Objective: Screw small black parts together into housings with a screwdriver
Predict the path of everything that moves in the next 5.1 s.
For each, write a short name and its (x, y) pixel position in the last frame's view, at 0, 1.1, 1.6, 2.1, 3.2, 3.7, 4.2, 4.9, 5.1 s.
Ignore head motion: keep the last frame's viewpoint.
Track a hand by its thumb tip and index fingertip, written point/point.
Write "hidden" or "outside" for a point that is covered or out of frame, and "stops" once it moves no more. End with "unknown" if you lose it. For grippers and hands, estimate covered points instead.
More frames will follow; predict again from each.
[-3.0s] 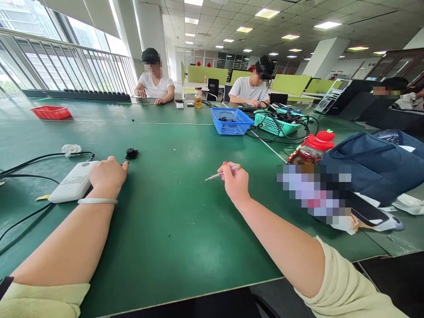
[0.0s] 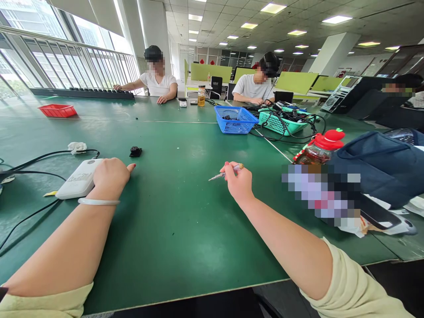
slim silver screwdriver: (226, 173) (226, 173) (221, 182) (209, 198) (203, 205) (219, 183) (221, 175) stops
black plastic housing: hidden (152, 168) (195, 186) (195, 185) (195, 185) (196, 186) (196, 185) (199, 188) (200, 190)
left hand: (135, 166)/(118, 171) (152, 170)/(153, 164) (196, 191)/(197, 175) (195, 188)/(198, 180) (194, 186)/(200, 180) (197, 185)/(200, 180) (197, 185)/(201, 180) (197, 188)/(203, 182) (197, 188)/(204, 183)
right hand: (226, 162)/(221, 176) (226, 163)/(222, 176) (220, 173)/(216, 187) (204, 195)/(204, 201) (196, 205)/(200, 206) (212, 178)/(210, 189) (218, 167)/(216, 180) (221, 165)/(221, 174) (221, 166)/(220, 176)

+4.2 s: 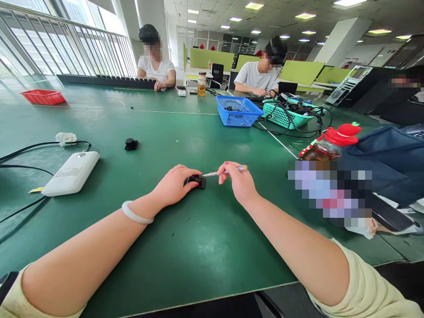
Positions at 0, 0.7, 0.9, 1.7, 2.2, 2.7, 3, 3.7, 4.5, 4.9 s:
slim silver screwdriver: (225, 171) (224, 170) (224, 172) (226, 174) (216, 203) (217, 201) (209, 211) (207, 212) (215, 194) (229, 174)
left hand: (198, 181)/(202, 176) (198, 185)/(204, 178) (198, 185)/(205, 179) (200, 187)/(205, 179) (199, 187)/(204, 178) (197, 186)/(203, 180) (197, 186)/(203, 179) (197, 185)/(203, 179) (198, 186)/(201, 170) (198, 190)/(201, 167)
right hand: (222, 163)/(219, 177) (224, 160)/(224, 171) (225, 162)/(224, 173) (228, 160)/(226, 179) (207, 201)/(209, 209) (208, 200)/(210, 208) (198, 210)/(208, 213) (194, 213)/(204, 212) (205, 193)/(209, 200) (224, 165)/(222, 183)

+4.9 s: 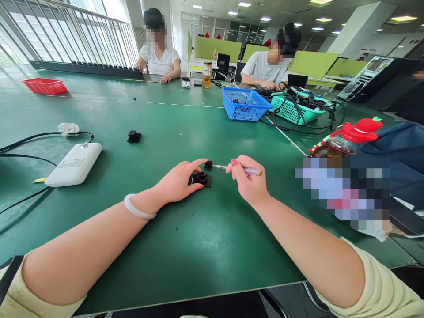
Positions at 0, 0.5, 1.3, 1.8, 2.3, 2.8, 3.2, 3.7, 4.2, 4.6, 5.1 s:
slim silver screwdriver: (237, 170) (223, 178) (224, 180) (228, 166) (225, 174) (233, 173) stops
black plastic housing: (201, 179) (201, 179) (201, 180) (200, 177) (202, 179) (193, 175) (138, 154) (126, 152) (120, 157) (116, 161) (116, 161)
small black insert: (209, 165) (209, 165) (209, 165) (209, 165) hidden hidden hidden hidden hidden (100, 138) hidden
left hand: (203, 185)/(206, 162) (203, 183)/(208, 164) (205, 184)/(209, 165) (189, 167)/(194, 161) (211, 186)/(211, 166) (197, 177)/(200, 172) (143, 157)/(140, 151) (134, 150)/(125, 145) (125, 148)/(122, 143) (106, 139)/(104, 132) (111, 144)/(108, 146)
right hand: (232, 161)/(228, 179) (214, 173)/(215, 186) (215, 174)/(218, 187) (220, 164)/(219, 170) (217, 166)/(218, 181) (228, 160)/(226, 180) stops

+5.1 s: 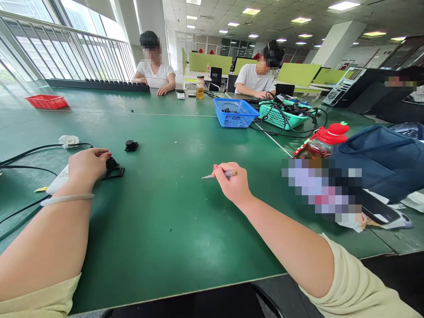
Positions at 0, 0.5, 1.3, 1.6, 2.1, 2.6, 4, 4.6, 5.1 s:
slim silver screwdriver: (220, 175) (219, 175) (219, 175) (219, 175) (219, 176) (219, 176) (217, 174) (218, 189) (212, 203)
black plastic housing: (113, 169) (113, 169) (113, 169) (113, 169) (113, 169) (114, 168) (124, 162) (195, 185) (196, 186)
left hand: (109, 153)/(106, 155) (113, 155)/(107, 155) (108, 152)/(109, 152) (105, 154)/(107, 146) (105, 160)/(113, 154) (108, 161)/(114, 152) (125, 161)/(123, 159) (198, 188)/(199, 174) (196, 189)/(197, 182)
right hand: (215, 165)/(216, 183) (215, 166)/(215, 183) (214, 166)/(215, 183) (214, 166)/(215, 183) (213, 166)/(216, 184) (214, 166)/(215, 183) (211, 168)/(212, 181) (212, 183)/(212, 194) (205, 201)/(209, 209)

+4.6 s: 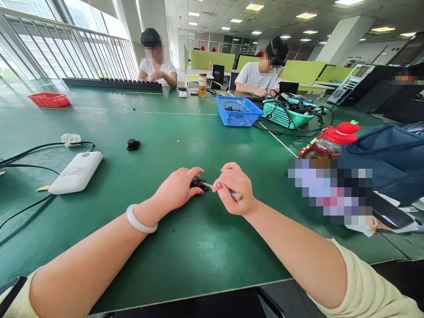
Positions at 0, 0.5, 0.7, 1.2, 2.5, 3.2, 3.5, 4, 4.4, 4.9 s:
slim silver screwdriver: (223, 190) (217, 204) (214, 212) (209, 210) (226, 182) (218, 194) (231, 177) (228, 178) (228, 181) (232, 168)
black plastic housing: (198, 185) (199, 186) (199, 186) (197, 186) (199, 185) (199, 186) (199, 186) (199, 187) (200, 186) (196, 175)
small black insert: hidden hidden hidden hidden hidden (204, 176) (214, 169) stops
left hand: (201, 188)/(202, 173) (200, 189)/(200, 182) (199, 189)/(200, 182) (199, 187)/(200, 181) (200, 188)/(201, 182) (199, 187)/(201, 169) (200, 191)/(202, 168) (200, 190)/(203, 169) (200, 190)/(204, 169) (196, 177)/(198, 162)
right hand: (218, 183)/(217, 195) (210, 202)/(214, 211) (204, 213)/(214, 219) (201, 209)/(211, 216) (226, 167)/(222, 186) (210, 192)/(212, 198) (230, 165)/(225, 182) (228, 161)/(224, 183) (226, 166)/(224, 188) (235, 156)/(226, 172)

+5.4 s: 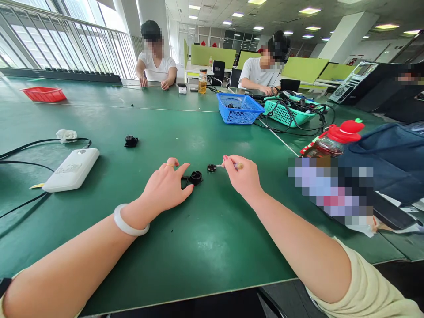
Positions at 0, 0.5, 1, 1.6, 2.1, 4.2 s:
slim silver screwdriver: (229, 166) (222, 169) (226, 171) (227, 171) (226, 172) (224, 173)
black plastic housing: (193, 179) (199, 178) (189, 176) (122, 147) (116, 161) (116, 159)
left hand: (191, 184)/(188, 165) (204, 185)/(208, 164) (194, 179)/(198, 172) (126, 149)/(127, 143) (111, 147)/(112, 150) (108, 145)/(111, 155)
right hand: (225, 157)/(225, 172) (216, 161)/(217, 175) (227, 158)/(220, 175) (225, 158)/(220, 175) (224, 160)/(219, 178) (222, 161)/(220, 181)

